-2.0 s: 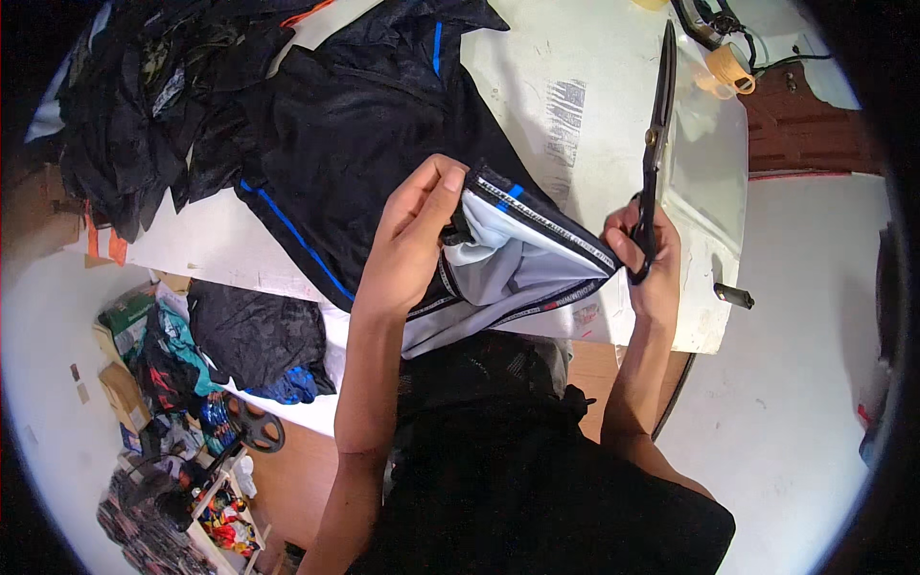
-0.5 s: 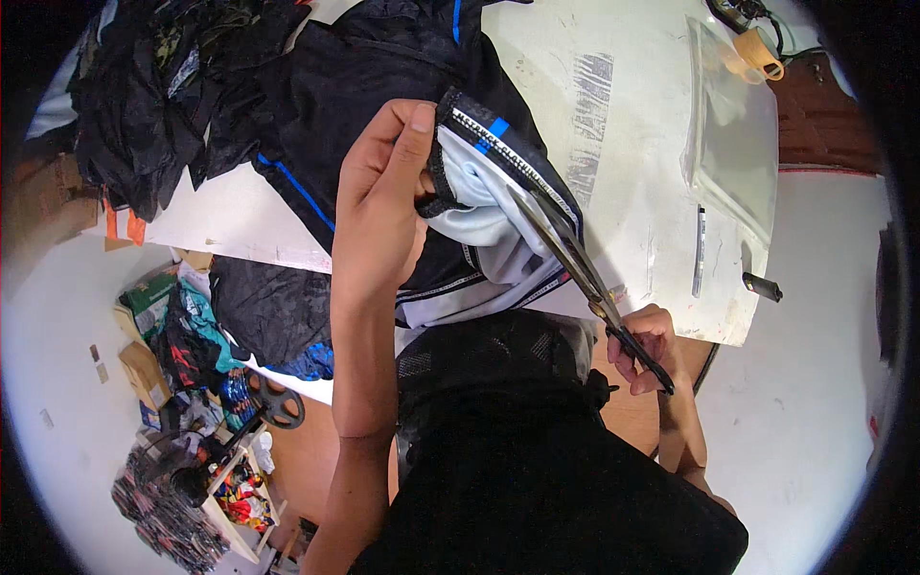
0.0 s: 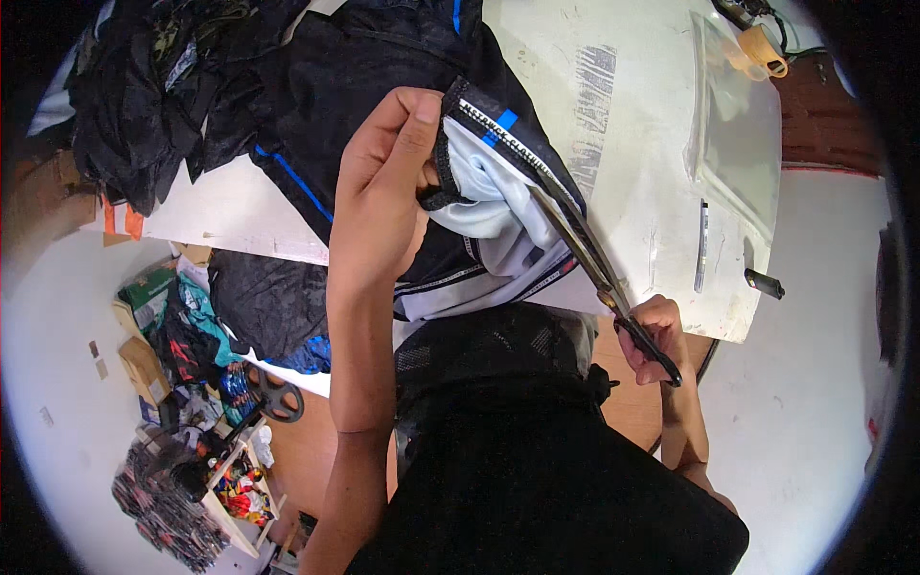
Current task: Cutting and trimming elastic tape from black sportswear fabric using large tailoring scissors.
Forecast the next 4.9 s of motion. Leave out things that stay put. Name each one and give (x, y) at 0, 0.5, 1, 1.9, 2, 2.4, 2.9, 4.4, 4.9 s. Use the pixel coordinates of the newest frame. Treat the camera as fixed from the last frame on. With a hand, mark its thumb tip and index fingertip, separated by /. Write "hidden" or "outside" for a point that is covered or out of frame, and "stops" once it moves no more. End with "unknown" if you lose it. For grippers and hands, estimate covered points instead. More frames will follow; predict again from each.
large black-handled tailoring scissors: (611, 296) (604, 298) (602, 300) (612, 298) (612, 299) (634, 304) (664, 287) (652, 303) (649, 305)
black sportswear garment with blue stripes and grey lining: (438, 158) (441, 161) (440, 163) (449, 163) (448, 164) (461, 196) (452, 207) (465, 197) (446, 204)
left hand: (427, 97)/(467, 99) (411, 107)/(449, 108) (424, 109)/(460, 119) (499, 157)/(498, 128) (500, 157)/(499, 127) (522, 135)/(527, 113) (558, 111)/(572, 96) (545, 137)/(565, 97) (511, 156)/(547, 77)
right hand: (639, 386)/(631, 352) (624, 381)/(638, 358) (625, 384)/(639, 358) (638, 384)/(643, 357) (641, 384)/(644, 357) (687, 375)/(656, 357) (711, 335)/(671, 346) (702, 382)/(662, 322) (696, 392)/(679, 358)

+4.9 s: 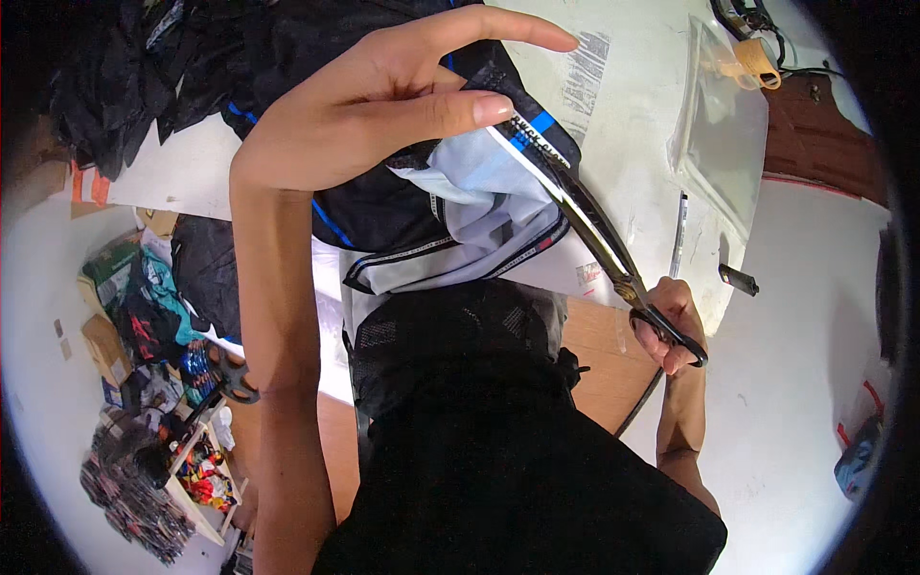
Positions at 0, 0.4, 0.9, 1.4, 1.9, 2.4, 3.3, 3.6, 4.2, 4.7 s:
black sportswear garment with blue stripes and grey lining: (431, 155) (428, 163) (424, 164) (427, 161) (430, 158) (434, 153) (421, 167) (420, 168) (426, 179) (424, 186)
left hand: (510, 106)/(551, 39) (505, 114)/(555, 49) (509, 108)/(553, 37) (509, 107)/(546, 38) (517, 94)/(527, 40) (520, 90)/(535, 34) (489, 103)/(521, 14) (498, 116)/(536, 27) (523, 133)/(564, 38) (535, 121)/(578, 39)
right hand: (677, 377)/(657, 343) (663, 379)/(656, 343) (662, 381)/(655, 341) (668, 378)/(651, 339) (667, 381)/(645, 341) (668, 376)/(642, 333) (648, 384)/(650, 341) (657, 383)/(651, 341) (657, 390)/(655, 346) (641, 384)/(653, 342)

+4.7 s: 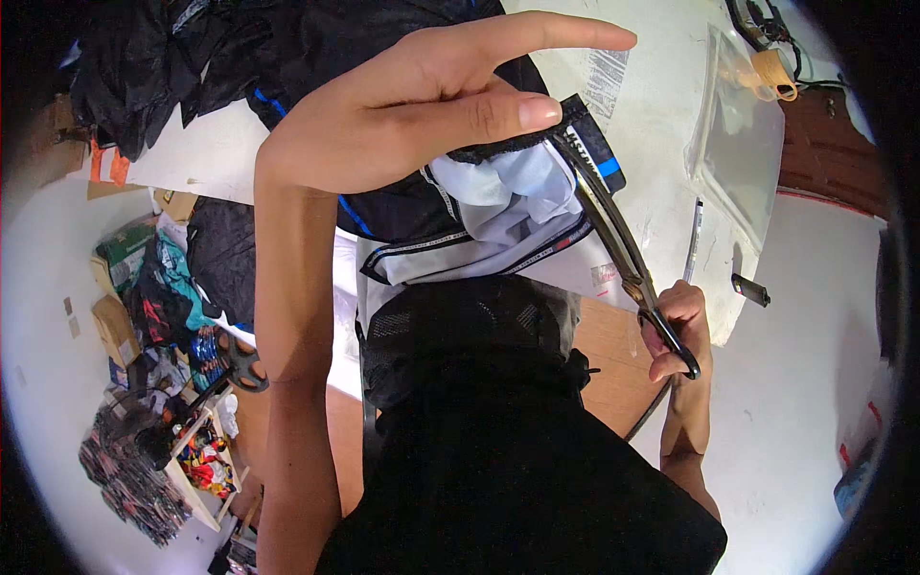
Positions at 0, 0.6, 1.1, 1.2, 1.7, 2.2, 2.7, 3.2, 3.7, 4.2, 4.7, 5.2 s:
large black-handled tailoring scissors: (638, 289) (641, 288) (644, 292) (644, 288) (646, 286) (652, 282) (663, 274) (664, 274) (690, 214) (572, 94) (632, 114) (805, 116)
black sportswear garment with blue stripes and grey lining: (448, 170) (439, 173) (432, 171) (433, 169) (433, 183) (425, 188) (429, 183) (428, 187) (443, 157) (443, 113) (464, 104) (529, 76)
left hand: (557, 110)/(598, 39) (573, 123)/(628, 51) (563, 117)/(625, 55) (563, 109)/(616, 58) (571, 121)/(609, 68) (551, 133)/(601, 80) (562, 138)/(600, 91) (556, 166)/(611, 131) (526, 81)/(556, 61) (442, 45)/(470, 22) (324, 1)/outside outside
right hand: (651, 385)/(664, 345) (644, 384)/(665, 348) (656, 391)/(666, 348) (657, 388)/(665, 347) (666, 385)/(670, 342) (675, 380)/(688, 339) (686, 375)/(701, 333) (666, 367)/(710, 334) (658, 295)/(683, 299) (529, 190)/(564, 184) (585, 213)/(608, 208) (721, 182)/(737, 186)

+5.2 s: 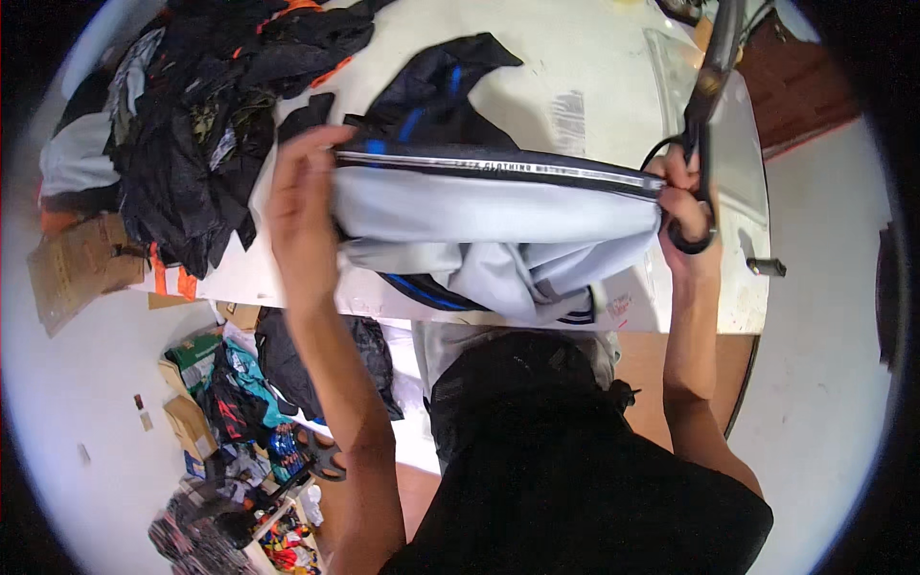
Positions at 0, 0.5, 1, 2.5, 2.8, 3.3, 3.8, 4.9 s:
large black-handled tailoring scissors: (709, 83) (627, 144) (634, 198) (600, 320) (609, 319) (616, 317) (618, 310) (624, 307)
black sportswear garment with blue stripes and grey lining: (474, 187) (438, 199) (432, 208) (419, 216) (423, 205) (428, 215) hidden (442, 225)
left hand: (325, 153)/(342, 135) (387, 207)/(388, 193) (487, 260)/(531, 252) (487, 250)/(456, 198) (479, 246)/(438, 191) (481, 249)/(421, 190) unknown
right hand: (661, 191)/(679, 185) (609, 227)/(622, 222) (603, 284)/(620, 278) (621, 394)/(628, 369) (627, 392)/(635, 367) (643, 391)/(646, 366) (632, 389)/(646, 360) (631, 392)/(653, 359)

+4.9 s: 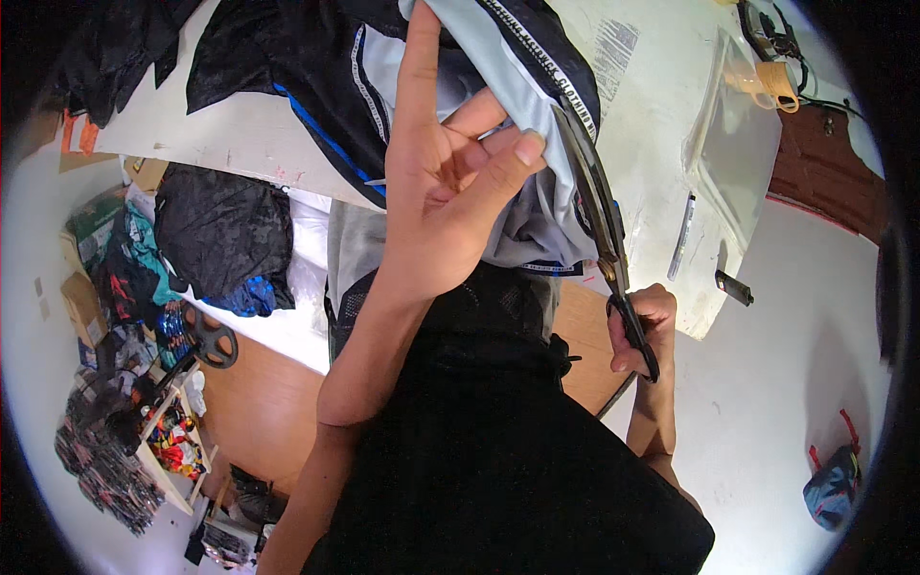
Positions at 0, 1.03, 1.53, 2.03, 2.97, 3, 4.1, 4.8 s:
large black-handled tailoring scissors: (612, 269) (610, 263) (609, 268) (611, 267) (596, 273) stops
black sportswear garment with blue stripes and grey lining: (457, 72) (420, 82) (419, 85) (419, 89) (412, 91) (412, 92) (403, 90) (402, 94)
left hand: (532, 135)/(436, 29) (516, 129)/(486, 36) unknown

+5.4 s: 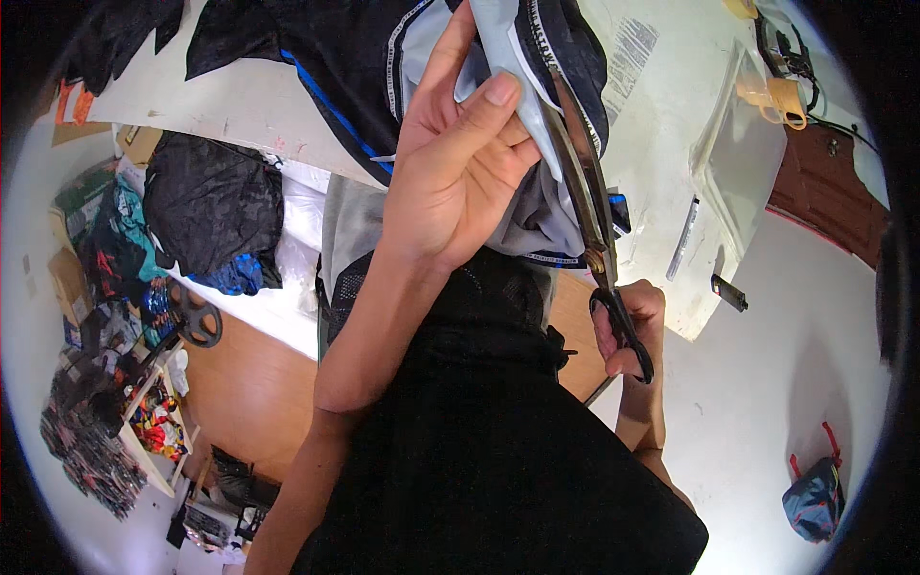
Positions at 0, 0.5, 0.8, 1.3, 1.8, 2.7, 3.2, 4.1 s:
left hand: (515, 90)/(485, 14) (522, 95)/(489, 16) (525, 100)/(481, 19) (531, 107)/(482, 14) (497, 96)/(472, 1) (505, 101)/outside (507, 110)/(472, 18) (500, 110)/(542, 61)
right hand: (600, 378)/(608, 335) (587, 366)/(609, 337) (589, 365)/(607, 337) (593, 368)/(605, 337) (592, 373)/(603, 338) (582, 375)/(596, 343) (572, 374)/(592, 346) (573, 376)/(595, 346)

